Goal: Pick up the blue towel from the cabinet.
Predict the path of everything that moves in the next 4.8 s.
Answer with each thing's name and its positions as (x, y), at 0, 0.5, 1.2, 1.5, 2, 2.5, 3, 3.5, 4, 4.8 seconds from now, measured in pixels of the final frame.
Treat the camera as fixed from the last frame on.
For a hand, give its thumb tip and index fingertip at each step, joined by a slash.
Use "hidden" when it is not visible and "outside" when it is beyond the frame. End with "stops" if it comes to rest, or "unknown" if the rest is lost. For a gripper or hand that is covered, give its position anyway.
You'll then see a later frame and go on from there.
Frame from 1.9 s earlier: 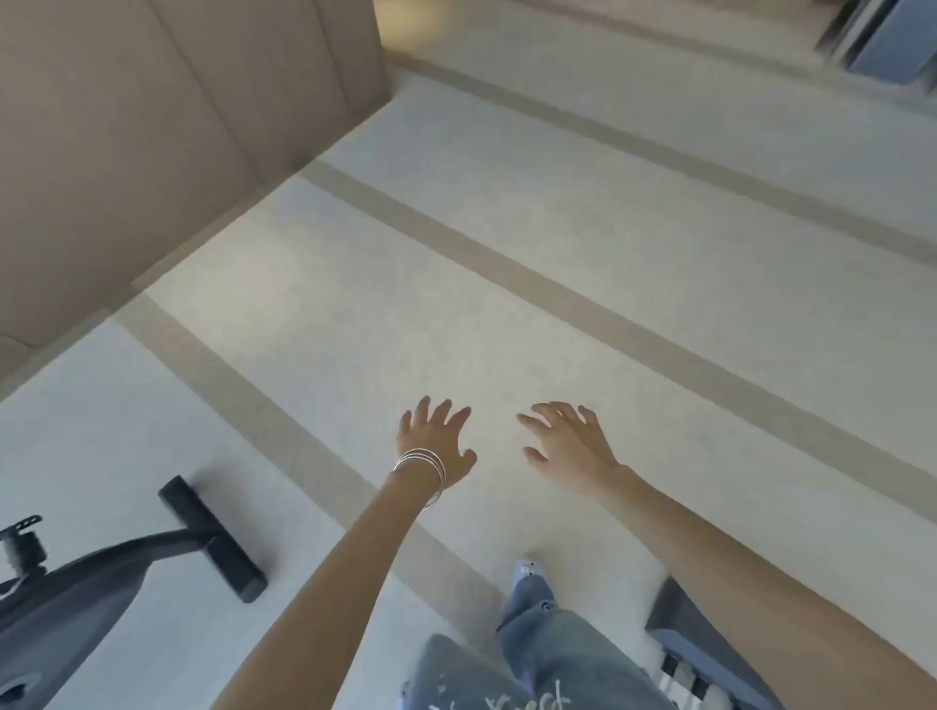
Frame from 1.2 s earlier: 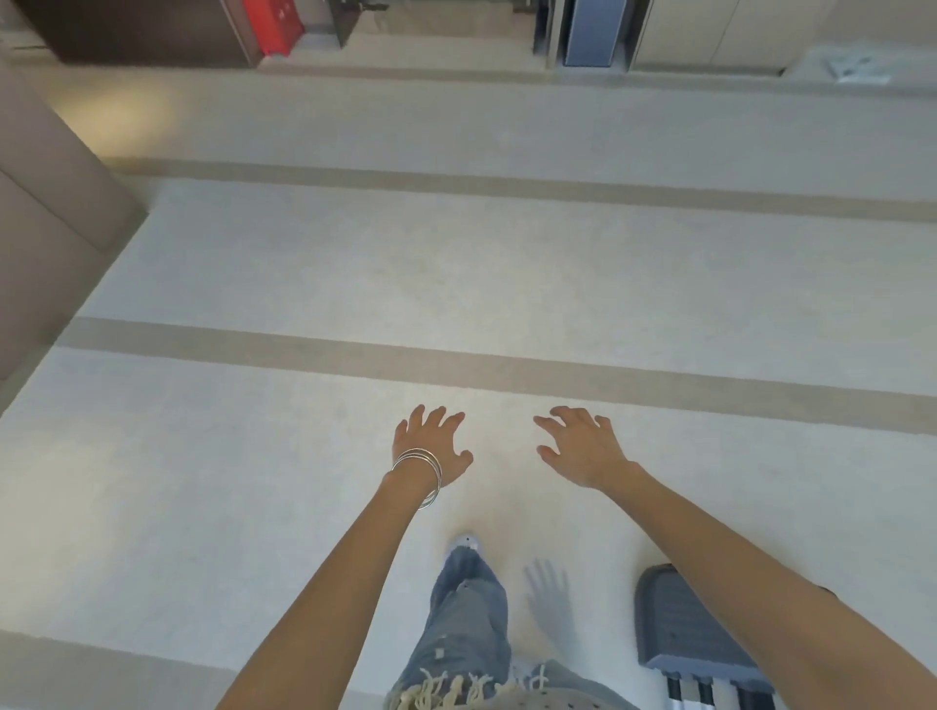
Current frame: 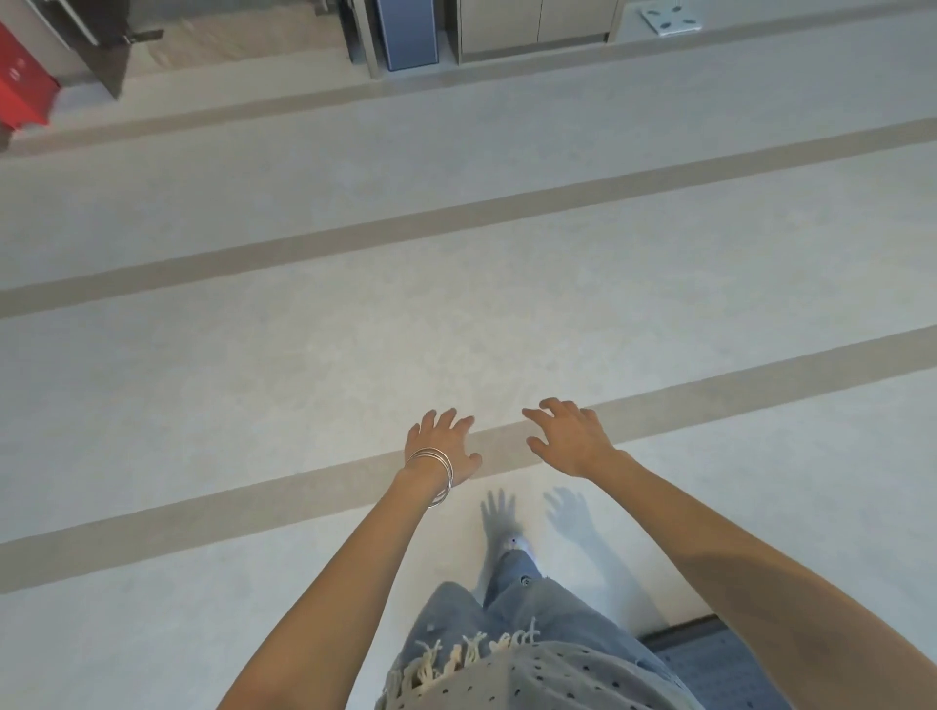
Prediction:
left hand: (475, 451)/(468, 412) (503, 332)/(499, 307) (512, 187)/(513, 173) (539, 137)/(538, 126) (561, 78)/(557, 70) (543, 7)/(543, 0) outside outside outside outside
right hand: (529, 435)/(526, 407) (553, 327)/(553, 309) (561, 185)/(562, 176) (577, 140)/(575, 133) (599, 82)/(597, 78) (574, 6)/(575, 2) outside outside outside outside

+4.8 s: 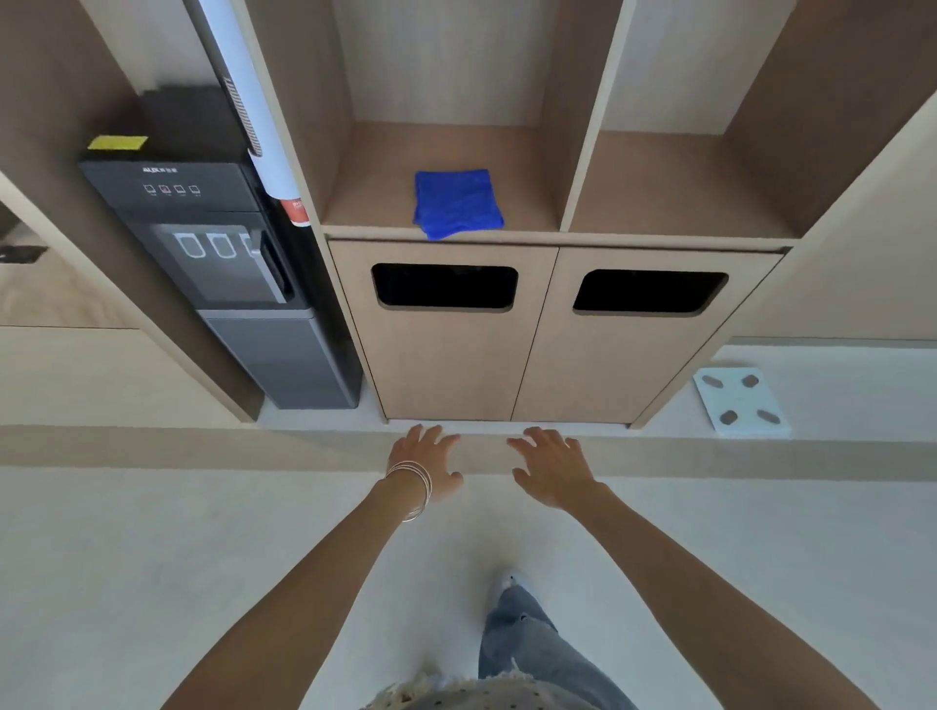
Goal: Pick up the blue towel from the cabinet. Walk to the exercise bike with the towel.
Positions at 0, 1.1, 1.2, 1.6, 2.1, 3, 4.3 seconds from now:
blue towel: (457, 202) (457, 202) (457, 202) (456, 207) (458, 209) (461, 210) (306, 627)
left hand: (457, 468)/(456, 428) (404, 262)/(400, 231) (406, 259)/(401, 231) (394, 249)/(383, 223) (415, 253)/(400, 227) (440, 254)/(428, 223) outside
right hand: (515, 464)/(511, 432) (455, 229)/(448, 206) (450, 222)/(443, 200) (431, 210)/(426, 186) (446, 226)/(438, 198) (487, 223)/(476, 212) (300, 592)/(277, 633)

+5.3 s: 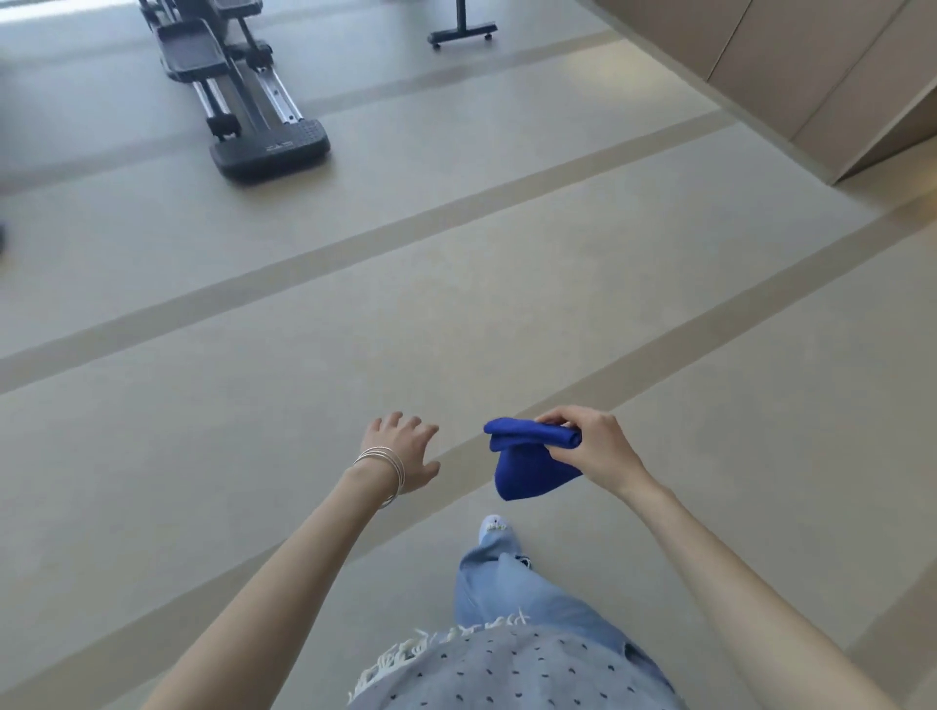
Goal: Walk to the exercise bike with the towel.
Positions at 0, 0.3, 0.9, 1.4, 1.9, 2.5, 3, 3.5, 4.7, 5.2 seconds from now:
blue towel: (531, 455) (545, 344) (477, 191) (461, 126) (476, 33) outside outside outside outside outside
left hand: (437, 459)/(436, 421) (468, 384)/(463, 356) (417, 226)/(414, 209) (408, 153)/(406, 142) (434, 62)/(430, 57) (417, 8)/(414, 2) outside outside outside outside
right hand: (559, 451)/(536, 429) (569, 347)/(548, 329) (499, 190)/(481, 180) (476, 118)/(462, 110) (490, 33)/(477, 24) outside outside outside outside outside

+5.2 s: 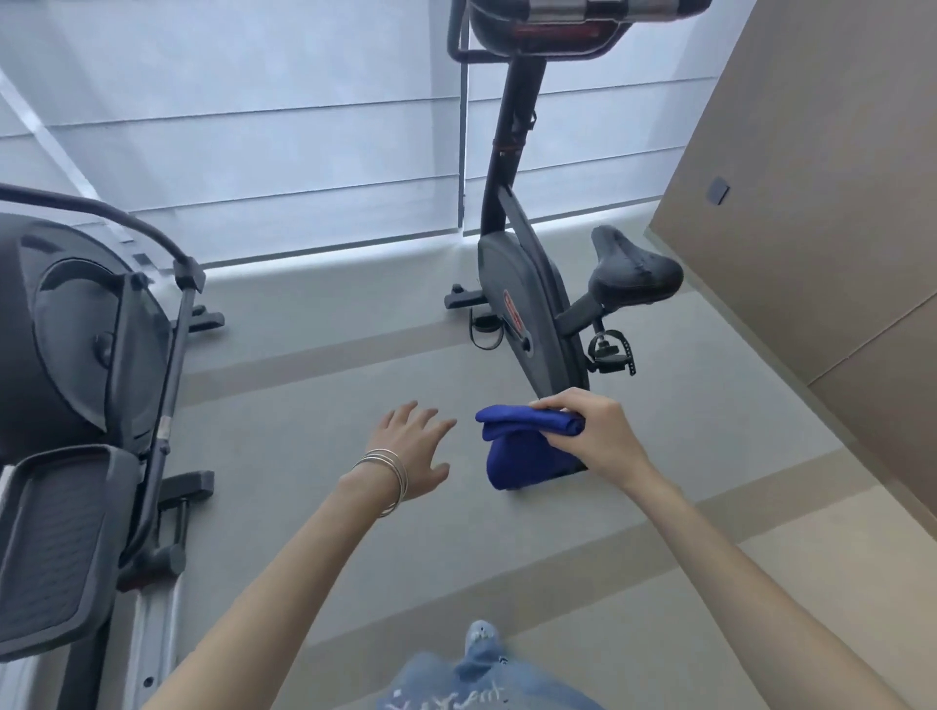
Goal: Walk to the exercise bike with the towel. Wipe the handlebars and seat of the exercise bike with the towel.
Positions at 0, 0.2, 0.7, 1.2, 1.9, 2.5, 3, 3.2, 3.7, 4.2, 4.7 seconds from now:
blue towel: (529, 444) (530, 360) (492, 174) (517, 80) outside (542, 11) outside (548, 1) outside (559, 7) (553, 4)
left hand: (448, 458)/(453, 410) (453, 369)/(458, 325) (442, 190)/(455, 154) (461, 107)/(475, 72) (512, 3)/outside (516, 3)/outside (515, 8)/outside stops
right hand: (551, 435)/(535, 408) (544, 342)/(536, 317) (509, 156)/(509, 130) (532, 55)/(532, 28) outside (548, 1)/outside outside (542, 5)/outside (531, 1)/outside (542, 33)/outside (528, 36)/outside

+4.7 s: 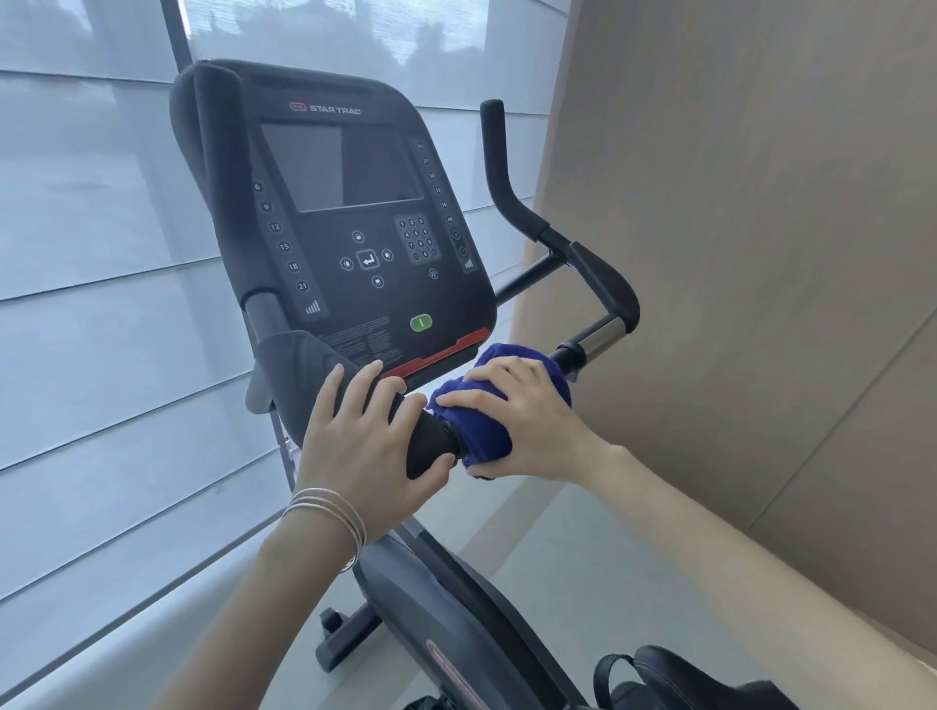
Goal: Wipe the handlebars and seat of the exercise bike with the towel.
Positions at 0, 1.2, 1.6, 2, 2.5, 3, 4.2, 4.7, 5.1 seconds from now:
blue towel: (498, 404) (501, 400) (535, 376) (578, 349) (603, 330) (605, 329) (550, 474) (479, 495) (522, 450)
left hand: (444, 453)/(407, 420) (445, 453)/(407, 425) (478, 447)/(451, 392) (538, 415)/(518, 352) (543, 395)/(534, 345) (511, 424)/(504, 381) (454, 420)/(415, 421) (448, 410)/(424, 413) (453, 409)/(418, 423)
right hand: (465, 460)/(447, 390) (508, 419)/(501, 375) (535, 386)/(528, 354) (584, 365)/(583, 337) (600, 325)/(596, 308) (609, 327)/(601, 307) (550, 501)/(546, 464) (483, 495)/(486, 458) (518, 447)/(531, 420)

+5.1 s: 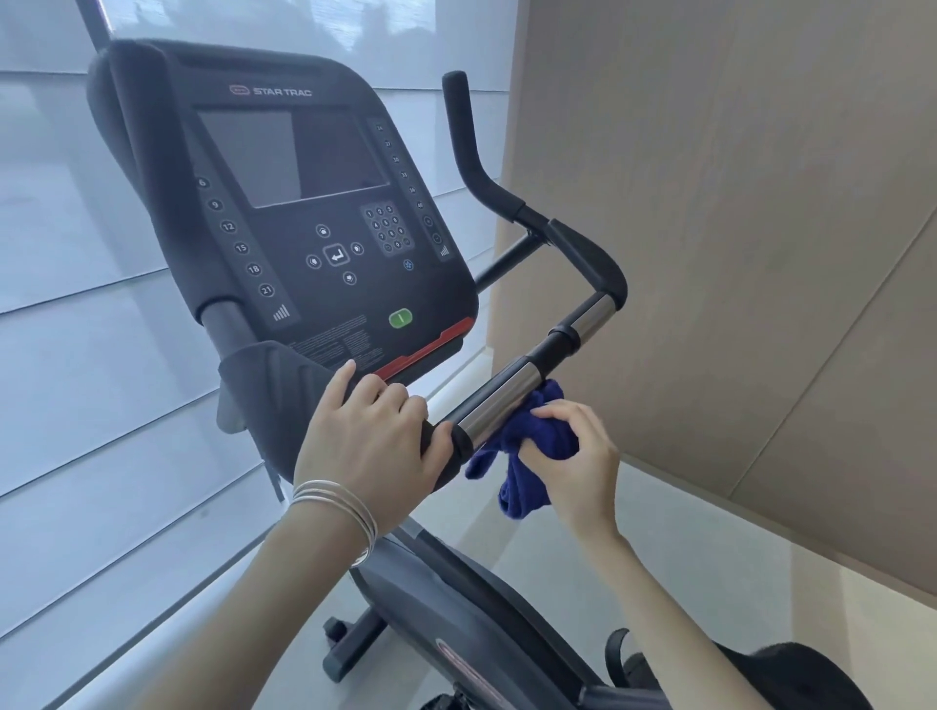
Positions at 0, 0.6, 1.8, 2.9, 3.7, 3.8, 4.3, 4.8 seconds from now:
blue towel: (524, 447) (579, 394) (600, 308) (573, 491) outside (771, 697) (717, 667) (729, 673)
left hand: (450, 413)/(411, 430) (473, 430)/(423, 440) (500, 419)/(455, 426) (490, 453)/(450, 409) (654, 672)/(651, 590) (656, 667)/(654, 591) (657, 665)/(644, 596) (675, 671)/(663, 607)
right hand: (520, 444)/(532, 414) (575, 379)/(589, 359) (591, 282)/(585, 274) (572, 486)/(563, 462) outside/(791, 692) (775, 696)/(774, 669) (723, 708)/(717, 667) (727, 682)/(716, 652)

